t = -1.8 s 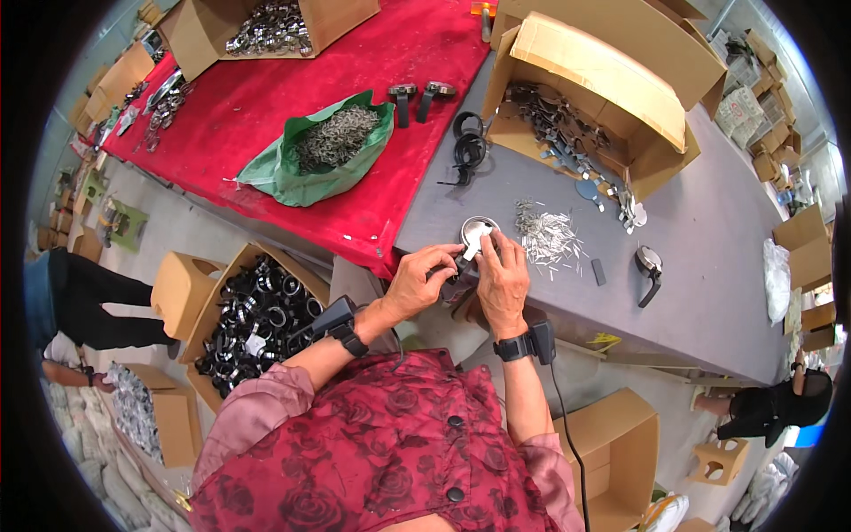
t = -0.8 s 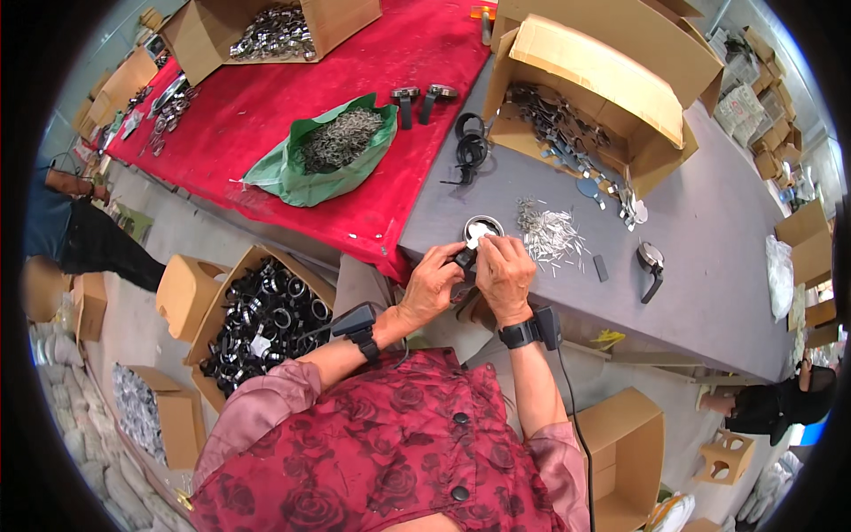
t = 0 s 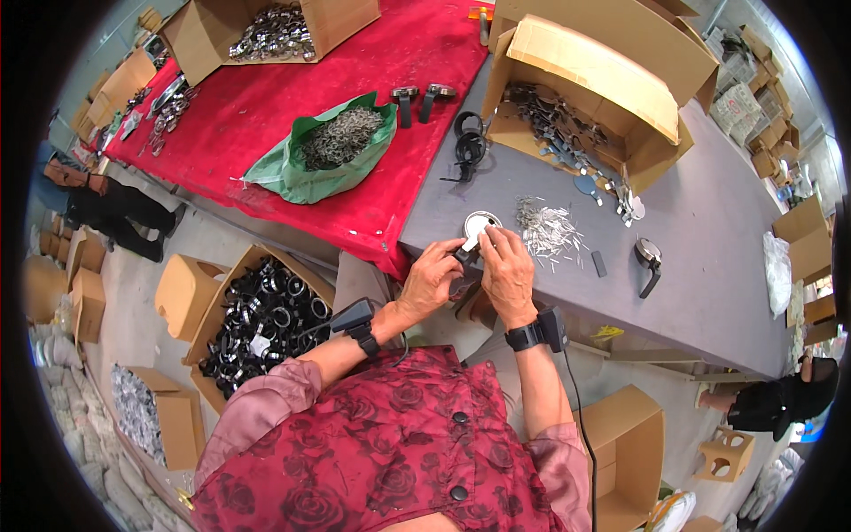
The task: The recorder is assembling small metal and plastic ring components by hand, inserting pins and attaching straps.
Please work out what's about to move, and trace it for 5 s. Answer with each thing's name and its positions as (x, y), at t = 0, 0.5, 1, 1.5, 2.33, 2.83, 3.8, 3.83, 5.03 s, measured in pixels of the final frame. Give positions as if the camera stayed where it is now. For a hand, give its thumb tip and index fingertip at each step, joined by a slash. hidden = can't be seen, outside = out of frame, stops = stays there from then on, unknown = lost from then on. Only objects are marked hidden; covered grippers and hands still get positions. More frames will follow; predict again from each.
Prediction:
left hand: (455, 274)/(457, 270) (454, 272)/(457, 267) (458, 264)/(461, 261) (467, 212)/(471, 208) (475, 210)/(482, 208) (472, 219)/(477, 215) (469, 223)/(472, 219) (469, 225)/(473, 221) (468, 244)/(472, 241)
right hand: (487, 254)/(484, 232) (485, 254)/(484, 228) (489, 247)/(489, 219) (493, 236)/(492, 209) (492, 234)/(494, 209) (488, 235)/(491, 210) (557, 254)/(559, 246) (555, 256)/(556, 249) (545, 237)/(546, 240)

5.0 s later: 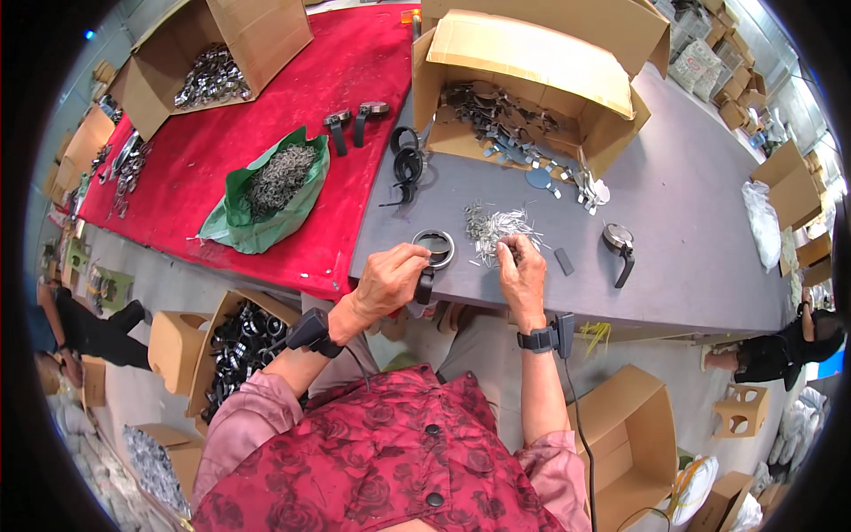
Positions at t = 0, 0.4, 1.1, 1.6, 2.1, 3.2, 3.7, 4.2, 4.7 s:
small metal pin: hidden (480, 242) (464, 252) (447, 263) hidden (438, 269) hidden hidden hidden
right hand: (502, 243)/(503, 246) (485, 244)/(484, 245) (475, 249)/(470, 242) (456, 261)/(454, 260) (454, 263)/(451, 265) (448, 274)/(445, 268) (449, 268)/(449, 259) (441, 227)/(445, 206) (447, 279)/(450, 257)

